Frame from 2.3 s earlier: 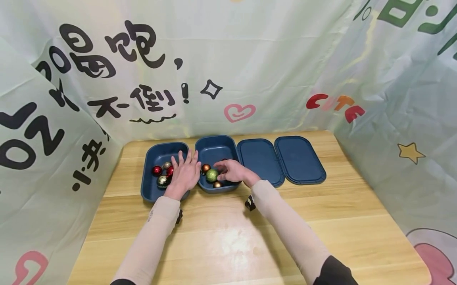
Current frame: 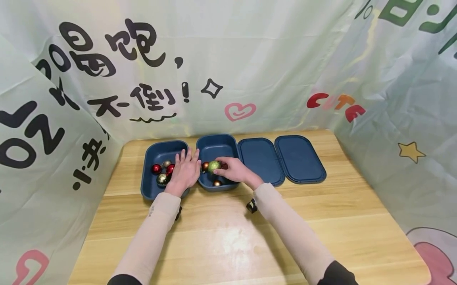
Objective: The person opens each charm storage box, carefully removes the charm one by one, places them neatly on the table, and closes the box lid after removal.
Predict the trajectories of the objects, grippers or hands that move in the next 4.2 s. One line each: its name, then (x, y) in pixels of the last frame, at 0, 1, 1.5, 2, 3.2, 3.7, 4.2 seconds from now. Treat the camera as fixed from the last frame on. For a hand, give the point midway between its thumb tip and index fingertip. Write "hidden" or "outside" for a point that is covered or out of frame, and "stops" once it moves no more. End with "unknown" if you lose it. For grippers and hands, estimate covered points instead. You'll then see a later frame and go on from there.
green glitter ball ornament: (214, 167) (225, 175) (227, 186) (228, 199) (227, 208) stops
right hand: (217, 166) (229, 175) (230, 189) (231, 203) (231, 210) (230, 210) (231, 202)

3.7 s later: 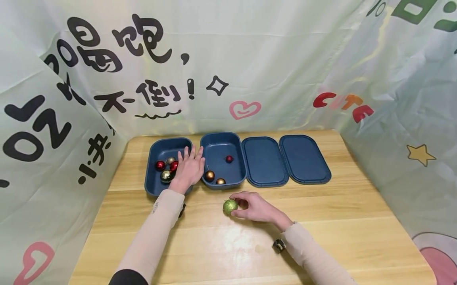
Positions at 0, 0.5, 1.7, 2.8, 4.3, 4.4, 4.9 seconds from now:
right hand: (234, 208) (234, 201) (226, 178) (221, 179) (225, 176) (227, 177) (234, 181)

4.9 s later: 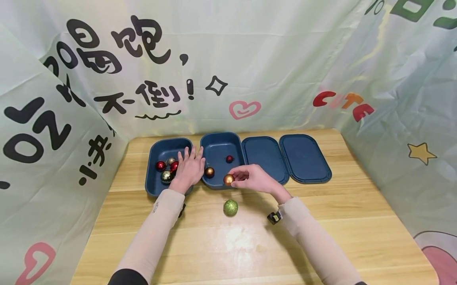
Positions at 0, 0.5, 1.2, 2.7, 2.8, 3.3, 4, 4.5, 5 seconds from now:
copper ball ornament: (228, 180) (232, 181) (242, 188) (252, 200) stops
right hand: (234, 181) (238, 182) (248, 190) (259, 203) (259, 203) (259, 202) (256, 186) (235, 172) (220, 170)

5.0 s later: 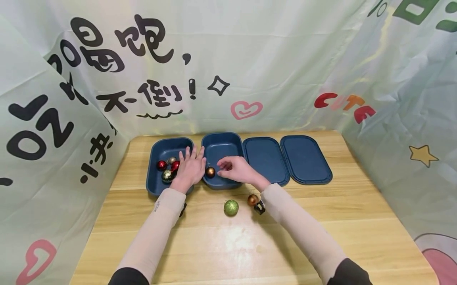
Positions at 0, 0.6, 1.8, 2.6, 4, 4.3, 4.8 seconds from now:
copper ball ornament: (210, 172) (210, 172) (211, 171) (215, 169) (241, 170) (249, 174) (257, 180)
right hand: (221, 170) (215, 169) (214, 173) (219, 172) (243, 174) (251, 177) (261, 183)

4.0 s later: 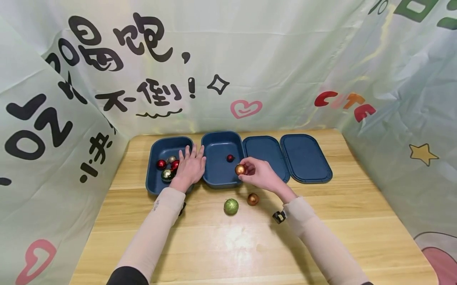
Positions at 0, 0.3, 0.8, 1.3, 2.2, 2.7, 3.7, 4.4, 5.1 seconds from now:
copper ball ornament: (241, 169) (249, 173) (257, 179) (262, 183) (270, 194) stops
right hand: (243, 173) (251, 176) (261, 182) (266, 187) (274, 196) (275, 198) (274, 197) (270, 178) (245, 159)

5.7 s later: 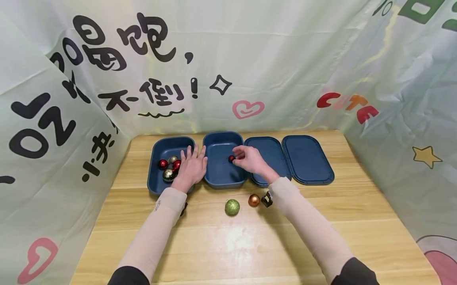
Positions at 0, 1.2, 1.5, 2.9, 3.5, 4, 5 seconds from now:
small dark red ball ornament: (231, 158) (226, 164) (223, 163) (222, 161) (228, 160) (237, 161) (258, 166)
right hand: (236, 157) (230, 158) (227, 162) (225, 163) (231, 162) (239, 164) (261, 169)

